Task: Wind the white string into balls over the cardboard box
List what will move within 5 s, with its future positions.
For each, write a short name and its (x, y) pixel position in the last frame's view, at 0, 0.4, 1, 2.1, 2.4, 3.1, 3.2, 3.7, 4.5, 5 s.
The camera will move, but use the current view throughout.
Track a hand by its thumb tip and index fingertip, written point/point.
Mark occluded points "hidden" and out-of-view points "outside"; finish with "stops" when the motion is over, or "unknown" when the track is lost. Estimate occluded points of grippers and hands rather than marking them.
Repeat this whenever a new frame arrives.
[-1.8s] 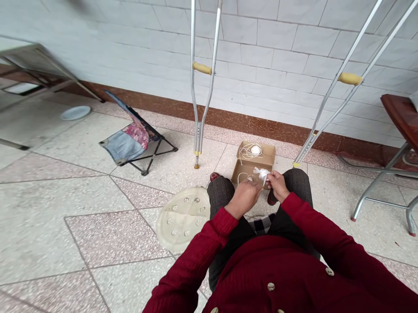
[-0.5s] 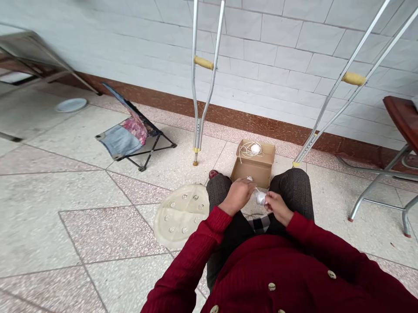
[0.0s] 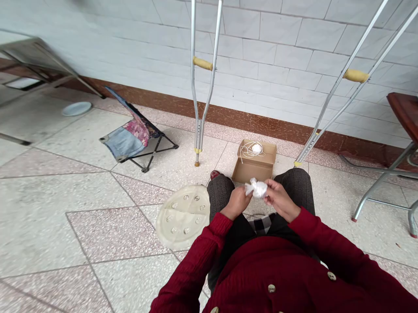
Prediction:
white string ball with loose strand: (259, 189) (264, 178) (264, 207) (265, 190) (262, 180) (263, 184) (261, 193) (263, 182) (264, 184) (265, 213)
left hand: (254, 190)/(255, 194) (264, 191)/(262, 194) (259, 181)/(260, 183) (262, 186)/(261, 190) (258, 191)/(260, 195) (260, 200)/(260, 208) (257, 197)/(258, 202) (263, 187)/(260, 190) (264, 190)/(262, 192) (256, 189)/(258, 191)
right hand: (262, 191)/(264, 190) (266, 179)/(269, 180) (268, 209)/(268, 205) (267, 190)/(270, 190) (265, 183)/(265, 174) (264, 188)/(265, 183) (262, 199)/(262, 192) (263, 188)/(265, 183) (264, 191)/(266, 187) (271, 218)/(266, 210)

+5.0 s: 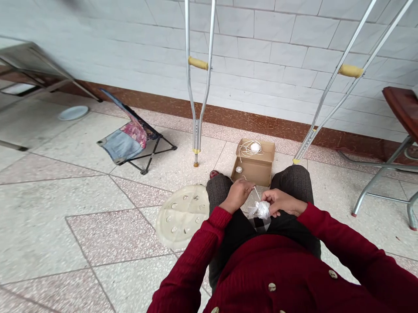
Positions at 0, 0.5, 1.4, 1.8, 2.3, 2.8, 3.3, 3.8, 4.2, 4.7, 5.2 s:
white string ball with loose strand: (263, 210) (263, 170) (257, 152) (268, 182) (241, 71) (252, 154) (255, 165) (260, 136) (257, 163) (265, 168) (257, 171)
left hand: (254, 186)/(256, 189) (257, 189)/(258, 194) (250, 169)/(251, 176) (252, 160)/(254, 164) (237, 124)/(241, 131) (246, 137)/(244, 144) (250, 154)/(252, 159) (258, 152)/(258, 158) (250, 166)/(253, 168) (257, 172)/(259, 173) (249, 151)/(251, 156)
right hand: (269, 214)/(264, 206) (264, 175)/(266, 170) (260, 159)/(258, 151) (271, 188)/(268, 181) (242, 74)/(244, 70) (254, 159)/(254, 154) (260, 170)/(255, 162) (262, 141)/(265, 136) (259, 170)/(257, 164) (269, 172)/(265, 164) (260, 174)/(260, 167)

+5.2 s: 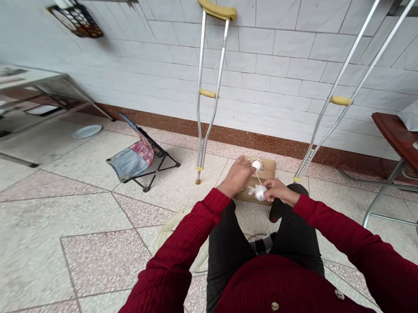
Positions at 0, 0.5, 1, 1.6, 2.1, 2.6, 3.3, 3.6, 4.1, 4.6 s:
white string ball with loose strand: (261, 192) (259, 200) (262, 178) (267, 173) (265, 180) (262, 222) (268, 231) (265, 195) (261, 202) (261, 176)
left hand: (253, 173)/(255, 178) (254, 189)/(254, 193) (260, 194)/(262, 191) (264, 194)/(269, 208) (263, 202)/(267, 211) (255, 176)/(253, 182) (259, 192)/(259, 197) (261, 192)/(258, 197) (259, 197)/(258, 204) (261, 198)/(260, 207)
right hand: (263, 195)/(263, 188) (263, 207)/(259, 194) (265, 184)/(264, 175) (269, 177)/(270, 170) (267, 185)/(267, 177) (267, 229)/(261, 215) (274, 233)/(263, 220) (268, 198)/(266, 191) (265, 209)/(263, 195) (263, 179)/(264, 174)

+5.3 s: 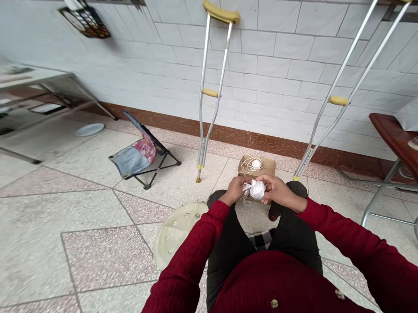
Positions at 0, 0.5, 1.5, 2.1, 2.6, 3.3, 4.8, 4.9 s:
white string ball with loose strand: (258, 190) (255, 195) (262, 204) (260, 181) (259, 197) (261, 215) (262, 193) (263, 198)
left hand: (253, 186)/(252, 189) (250, 177)/(250, 183) (253, 184)/(254, 188) (251, 182)/(253, 186) unknown
right hand: (258, 198)/(254, 184) (258, 203)/(250, 189) (266, 207)/(265, 201) (262, 182)/(262, 176) (263, 198)/(262, 190) (267, 215)/(264, 206) (265, 195)/(261, 187) (266, 199)/(262, 191)

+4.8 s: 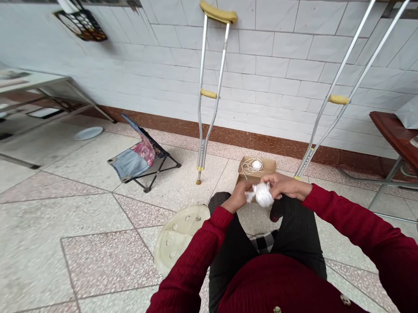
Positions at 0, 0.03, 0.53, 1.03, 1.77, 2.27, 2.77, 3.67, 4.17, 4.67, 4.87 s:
white string ball with loose strand: (263, 195) (265, 200) (257, 155) (262, 190) (264, 205) (264, 164) (267, 162) (264, 165) (263, 169) stops
left hand: (258, 186)/(260, 190) (257, 184)/(259, 188) (254, 163)/(253, 172) (253, 175)/(256, 176) (259, 186)/(260, 190) (263, 185)/(263, 196) (265, 193)/(266, 196) (261, 170)/(259, 171) (248, 172)/(254, 171) (260, 175)/(260, 185) (256, 171)/(256, 181)
right hand: (266, 197)/(262, 189) (268, 201)/(263, 193) (258, 159)/(262, 153) (264, 192)/(262, 187) (268, 208)/(266, 202) (266, 167)/(269, 161) (270, 163)/(269, 157) (268, 167)/(266, 161) (267, 170)/(265, 164) stops

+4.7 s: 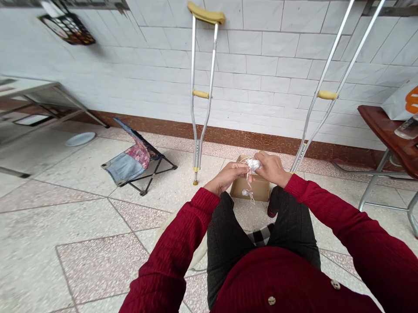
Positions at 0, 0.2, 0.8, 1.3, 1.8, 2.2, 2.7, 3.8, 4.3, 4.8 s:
white string ball with loose strand: (254, 165) (256, 166) (256, 168) (262, 165) (260, 167) (258, 169) (262, 171) (260, 193) (260, 189) (261, 175)
left hand: (250, 169)/(251, 179) (247, 166)/(248, 175) (248, 169)/(249, 176) (254, 179)/(257, 187) (240, 181)/(244, 194) (251, 181)/(254, 180) (258, 191)/(259, 200) (259, 179)/(257, 183) (253, 192)/(253, 194) (257, 200)/(259, 203)
right hand: (258, 168)/(254, 161) (258, 168)/(256, 161) (257, 169)/(256, 164) (263, 168)/(262, 162) (263, 169)/(261, 163) (263, 170)/(258, 164) (263, 172)/(262, 166) (262, 198)/(260, 193) (262, 190)/(260, 186) (262, 174)/(263, 174)

